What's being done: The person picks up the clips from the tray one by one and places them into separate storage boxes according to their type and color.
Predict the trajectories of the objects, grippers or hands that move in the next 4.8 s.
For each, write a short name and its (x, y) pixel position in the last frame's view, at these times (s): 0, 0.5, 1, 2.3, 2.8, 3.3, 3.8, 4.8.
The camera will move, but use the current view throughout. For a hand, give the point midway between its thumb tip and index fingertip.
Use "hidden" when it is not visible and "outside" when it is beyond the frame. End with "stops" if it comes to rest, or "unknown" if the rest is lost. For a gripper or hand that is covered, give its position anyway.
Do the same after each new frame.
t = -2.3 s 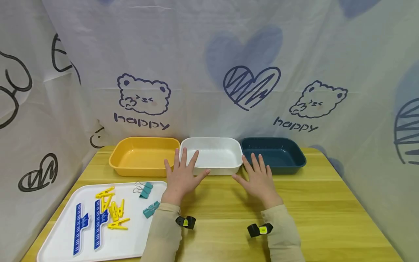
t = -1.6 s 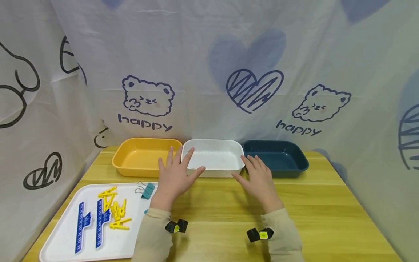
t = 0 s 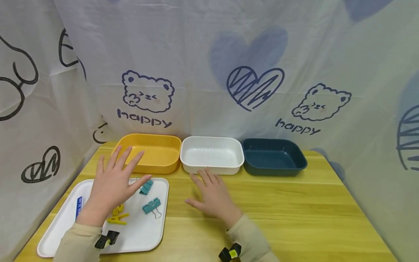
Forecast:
white plastic tray: (110, 215) (110, 215) (110, 215) (115, 215) (122, 215) (129, 216) (140, 216) (169, 215)
left hand: (149, 162) (125, 171) (98, 174) (81, 191) (87, 197) (87, 204) (97, 204) (124, 202)
right hand: (189, 184) (170, 199) (163, 202) (171, 202) (177, 202) (183, 202) (192, 203) (218, 205)

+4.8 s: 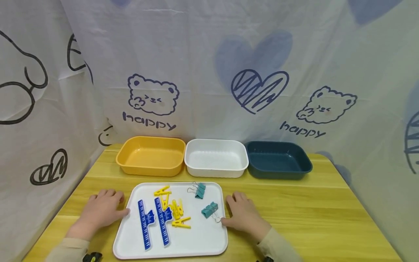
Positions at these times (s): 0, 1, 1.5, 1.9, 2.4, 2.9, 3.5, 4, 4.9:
white plastic tray: (174, 218) (203, 217) (215, 216) (221, 214) (226, 214) stops
left hand: (129, 204) (158, 201) (169, 198) (175, 196) (180, 195) (179, 195) (174, 184) (151, 159) (130, 142)
right hand: (222, 208) (249, 212) (259, 211) (265, 210) (271, 209) (270, 209) (270, 203) (263, 197) (239, 187)

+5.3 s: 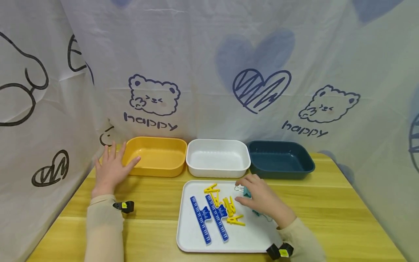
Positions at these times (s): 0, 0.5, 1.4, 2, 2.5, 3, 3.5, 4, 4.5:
yellow clothespin: (235, 221) (235, 221) (235, 221) (235, 218) (235, 219) (236, 212) (234, 208) (225, 201) (214, 193)
left hand: (134, 148) (140, 152) (143, 155) stops
right hand: (233, 189) (229, 198) (236, 215) (238, 218) (239, 217) (238, 210) (238, 206) (231, 200) (220, 193)

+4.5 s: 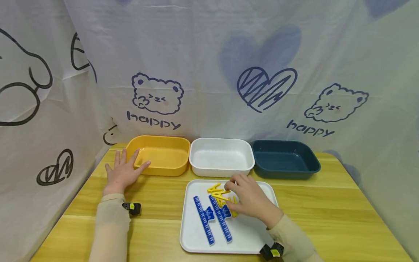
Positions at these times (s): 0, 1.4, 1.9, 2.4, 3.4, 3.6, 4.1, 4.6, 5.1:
yellow clothespin: (220, 195) (187, 171) (180, 163) (176, 154) (167, 146) (167, 144) (171, 148) (171, 150) (172, 152)
right hand: (223, 193) (192, 169) (185, 162) (181, 154) (171, 145) (170, 144) (173, 149) (174, 150) (175, 152)

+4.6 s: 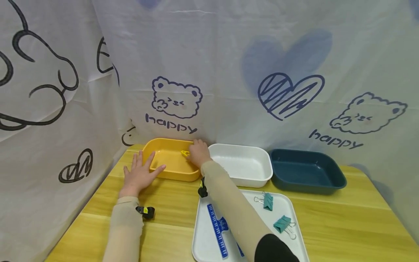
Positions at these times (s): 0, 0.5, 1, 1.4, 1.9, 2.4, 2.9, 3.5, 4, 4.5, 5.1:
right hand: (189, 153) (190, 156) (190, 156) (188, 155) (185, 149) (185, 151) (188, 153) (197, 155) (204, 162) (213, 169) (228, 176)

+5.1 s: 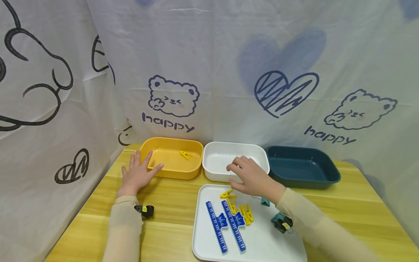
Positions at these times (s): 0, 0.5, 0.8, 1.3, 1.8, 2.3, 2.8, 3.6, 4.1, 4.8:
yellow clothespin: (249, 213) (249, 213) (249, 213) (249, 213) (249, 213) (249, 213) (248, 214) (250, 205) (249, 201) (244, 194)
right hand: (226, 174) (236, 185) (242, 192) (246, 204) (246, 208) (246, 209) (246, 210) (248, 200) (247, 197) (242, 190)

